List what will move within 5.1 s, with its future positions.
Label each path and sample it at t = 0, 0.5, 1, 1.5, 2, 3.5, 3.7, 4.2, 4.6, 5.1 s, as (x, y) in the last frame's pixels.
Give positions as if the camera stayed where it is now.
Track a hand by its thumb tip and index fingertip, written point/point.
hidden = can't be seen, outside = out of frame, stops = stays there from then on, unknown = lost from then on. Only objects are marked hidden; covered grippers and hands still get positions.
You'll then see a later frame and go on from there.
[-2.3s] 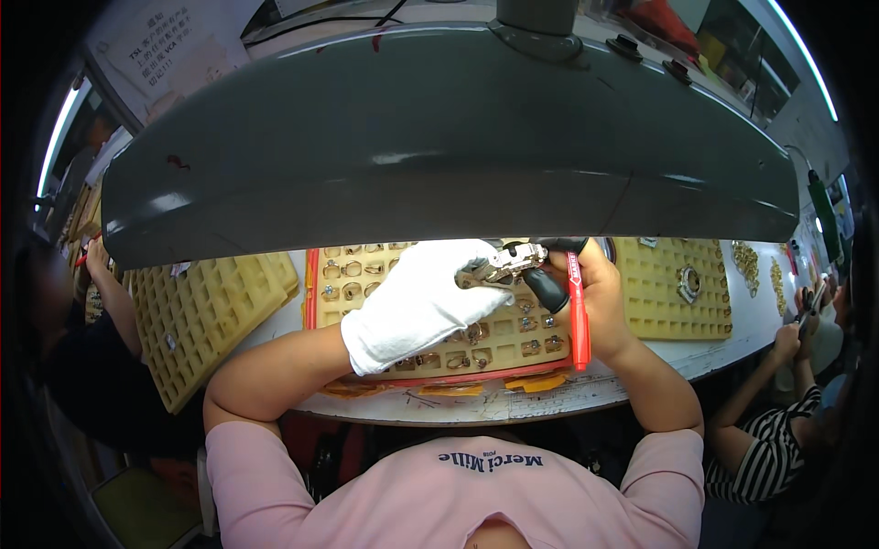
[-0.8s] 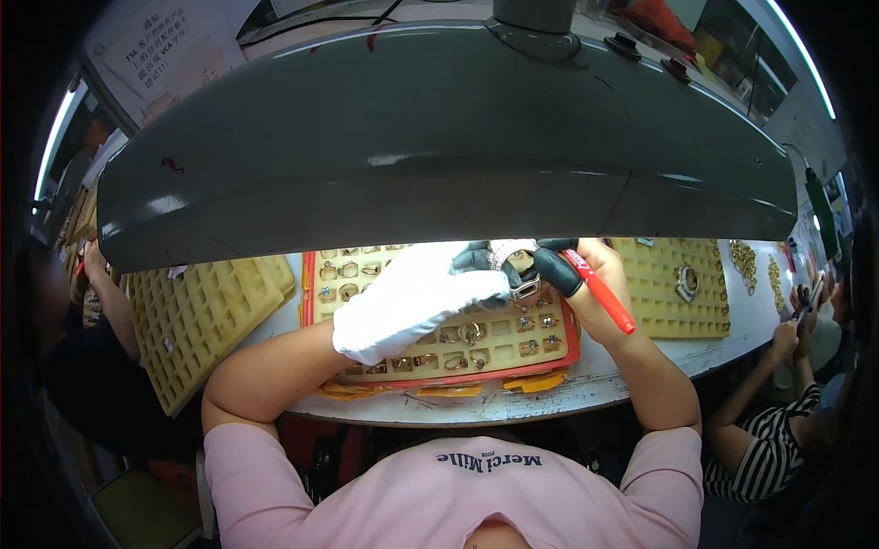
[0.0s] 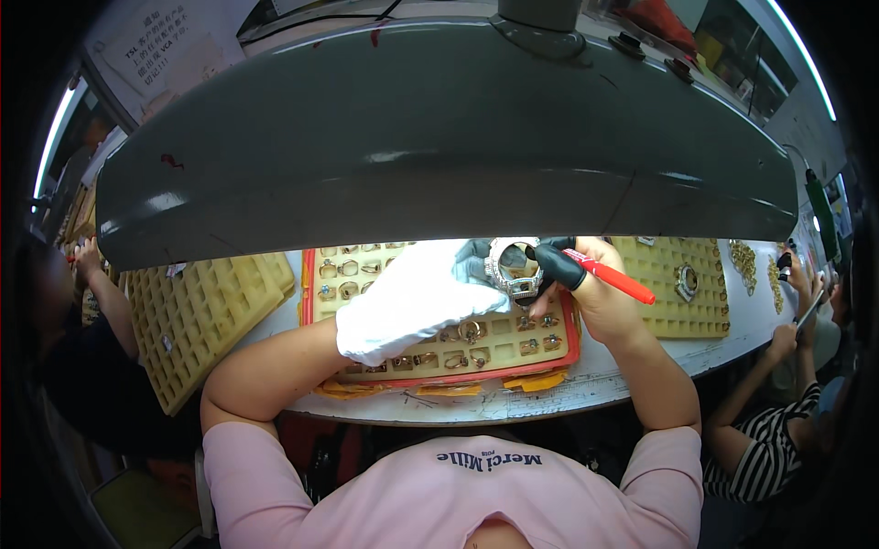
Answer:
red marker pen: (607, 274) (607, 274) (598, 295) (604, 279) (600, 296) (605, 296) (606, 299) (607, 303) (591, 309) (605, 292)
left hand: (507, 296)/(508, 265) (507, 300)/(509, 262) (512, 282)/(498, 264) (509, 294)/(515, 257) (500, 286)/(498, 260) (518, 300)/(520, 249) (523, 296)/(520, 250) (518, 296)/(519, 252) (497, 272)/(507, 250) (492, 273)/(492, 260)
right hand: (542, 254)/(532, 257) (542, 254)/(531, 257) (535, 267)/(528, 259) (543, 258)/(533, 253) (535, 269)/(532, 254) (538, 270)/(538, 255) (538, 270)/(538, 255) (540, 275)/(546, 255) (538, 286)/(532, 254) (538, 267)/(529, 258)

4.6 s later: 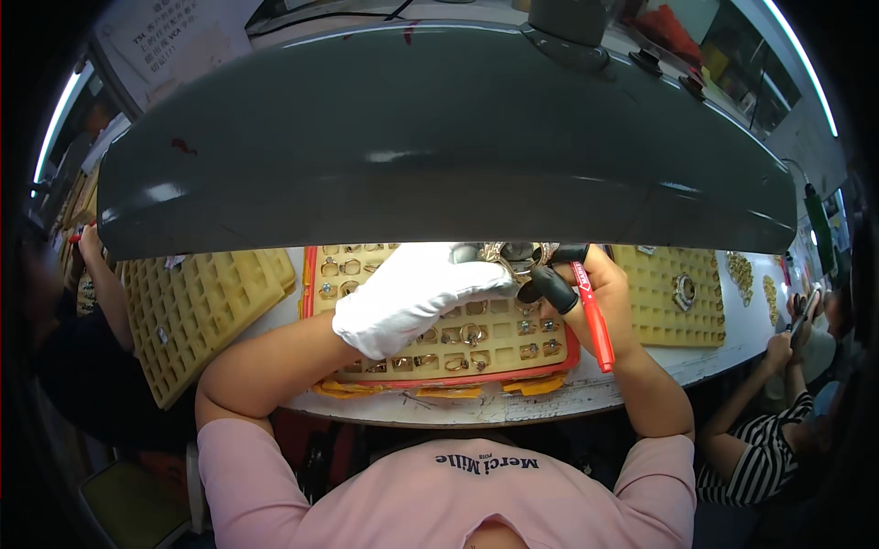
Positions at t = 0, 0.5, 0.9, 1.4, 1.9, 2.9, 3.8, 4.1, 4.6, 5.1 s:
ornate metal watch case: (519, 258) (522, 256) (514, 271) (511, 290) (529, 275) (515, 269) (514, 276) stops
red marker pen: (592, 314) (606, 298) (561, 318) (549, 322) (555, 315) (585, 315) (629, 307) (621, 315) (617, 317) (625, 313)
left hand: (502, 275)/(511, 254) (497, 275)/(495, 263) (501, 251)/(513, 268) (516, 270)/(516, 265) (516, 326)/(527, 259) (515, 295)/(518, 259) (495, 304)/(503, 276) (498, 297)/(498, 276) (497, 302)/(493, 280) (495, 309)/(496, 278)
right hand: (540, 290)/(536, 258) (541, 271)/(533, 262) (522, 308)/(536, 253) (503, 329)/(519, 250) (530, 296)/(546, 257) (537, 292)/(567, 262) (559, 291)/(565, 268) (555, 294)/(563, 265) stops

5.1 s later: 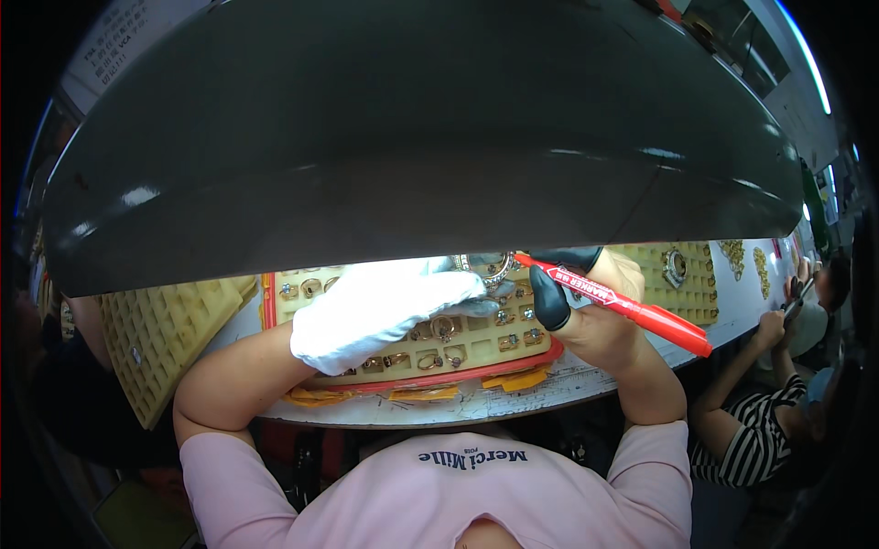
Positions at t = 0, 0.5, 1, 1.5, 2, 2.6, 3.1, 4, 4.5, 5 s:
red marker pen: (613, 302) (608, 306) (590, 324) (541, 305) (539, 308) (534, 308) (535, 305) (544, 321) (548, 315) (551, 304)
left hand: (466, 301)/(467, 264) (467, 287)/(464, 269) (460, 314)/(475, 274) (478, 289)/(472, 268) (490, 290)/(478, 275) (481, 290)/(479, 271) (487, 283)/(485, 263) (474, 293)/(475, 270) (479, 296)/(478, 275) (466, 289)/(479, 268)
right hand: (531, 287)/(539, 256) (532, 289)/(535, 255) (553, 286)/(546, 242) (512, 291)/(521, 243) (507, 289)/(520, 225) (501, 291)/(519, 233) (514, 279)/(525, 242) (520, 272)/(526, 243) (515, 266)/(520, 230) (518, 272)/(524, 243)

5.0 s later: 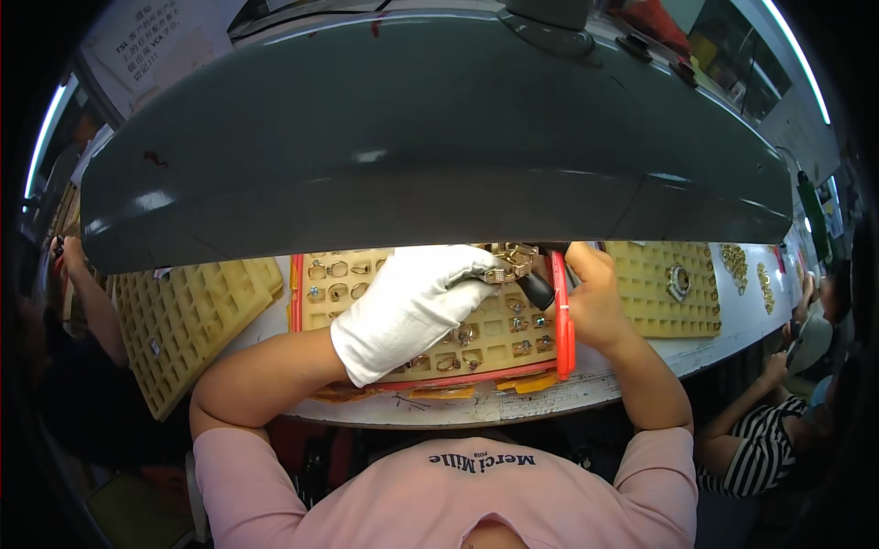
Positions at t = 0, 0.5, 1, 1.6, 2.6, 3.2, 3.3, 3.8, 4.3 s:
red marker pen: (562, 313) (560, 315) (552, 312) (552, 315) (554, 315) (582, 325) (582, 325) (575, 319) (560, 322)
left hand: (485, 296)/(497, 278) (470, 285)/(515, 266) (500, 304)/(499, 269) (485, 292)/(491, 261) (481, 282)/(495, 271) (487, 277)/(488, 260) (484, 283)/(483, 262) (498, 282)/(490, 260) (508, 314)/(493, 286)
right hand: (532, 283)/(538, 256) (509, 310)/(521, 238) (529, 287)/(539, 239) (522, 289)/(541, 240) (519, 292)/(540, 249) (545, 281)/(546, 254) (542, 279)/(546, 255) (540, 274)/(546, 258) (530, 281)/(530, 256)

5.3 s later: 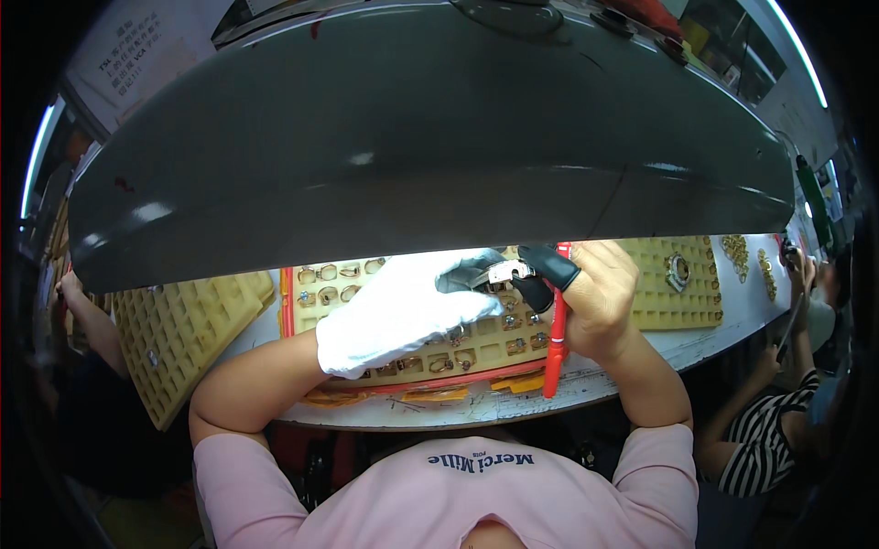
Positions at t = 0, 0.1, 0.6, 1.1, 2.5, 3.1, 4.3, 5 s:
ornate metal watch case: (504, 272) (505, 276) (497, 276) (487, 276) (485, 273) (494, 267) stops
left hand: (495, 311)/(490, 272) (501, 316)/(500, 253) (502, 310)/(486, 284) (498, 316)/(481, 283) (498, 307)/(489, 281) (497, 313)/(487, 272) (507, 318)/(492, 282) (497, 315)/(486, 277)
right hand: (538, 291)/(544, 265) (538, 285)/(539, 255) (534, 278)/(528, 245) (527, 295)/(531, 269) (525, 290)/(530, 264) (529, 275)/(524, 245) (525, 294)/(524, 256) (530, 281)/(520, 239)

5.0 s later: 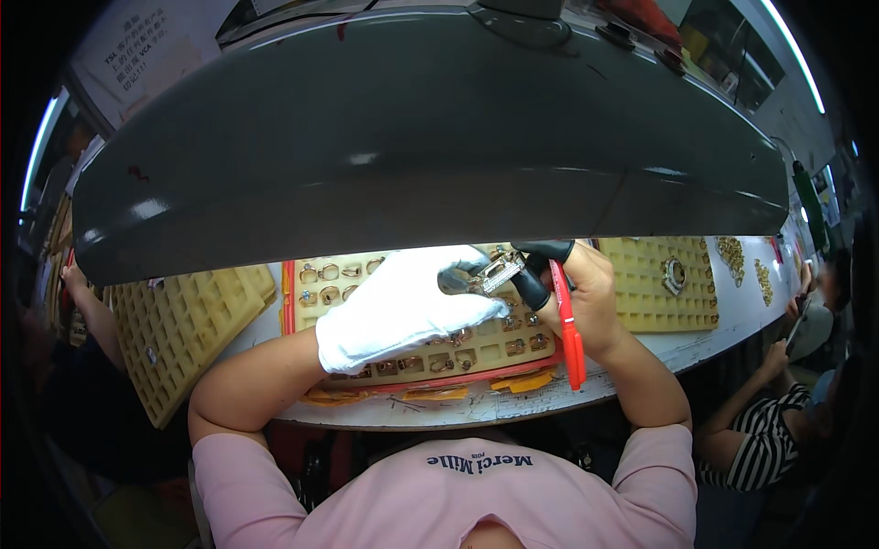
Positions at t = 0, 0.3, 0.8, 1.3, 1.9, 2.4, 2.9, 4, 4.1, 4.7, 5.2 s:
ornate metal watch case: (497, 272) (492, 278) (493, 276) (493, 274) (492, 268) (484, 266) stops
left hand: (498, 315)/(486, 278) (493, 309)/(487, 276) (493, 317)/(487, 278) (495, 316)/(486, 276) (496, 301)/(491, 270) (484, 284)/(481, 270) (481, 286)/(477, 273) (488, 283)/(484, 270) (488, 281)/(486, 273) (491, 305)/(489, 275) (490, 296)/(483, 283)
right hand: (529, 283)/(520, 241) (517, 296)/(513, 256) (528, 281)/(520, 249) (522, 280)/(516, 247) (522, 275)/(516, 245) (516, 283)/(513, 248) (527, 296)/(526, 271) (513, 295)/(520, 269) (513, 300)/(521, 269) (515, 294)/(522, 266) (520, 297)/(524, 278)

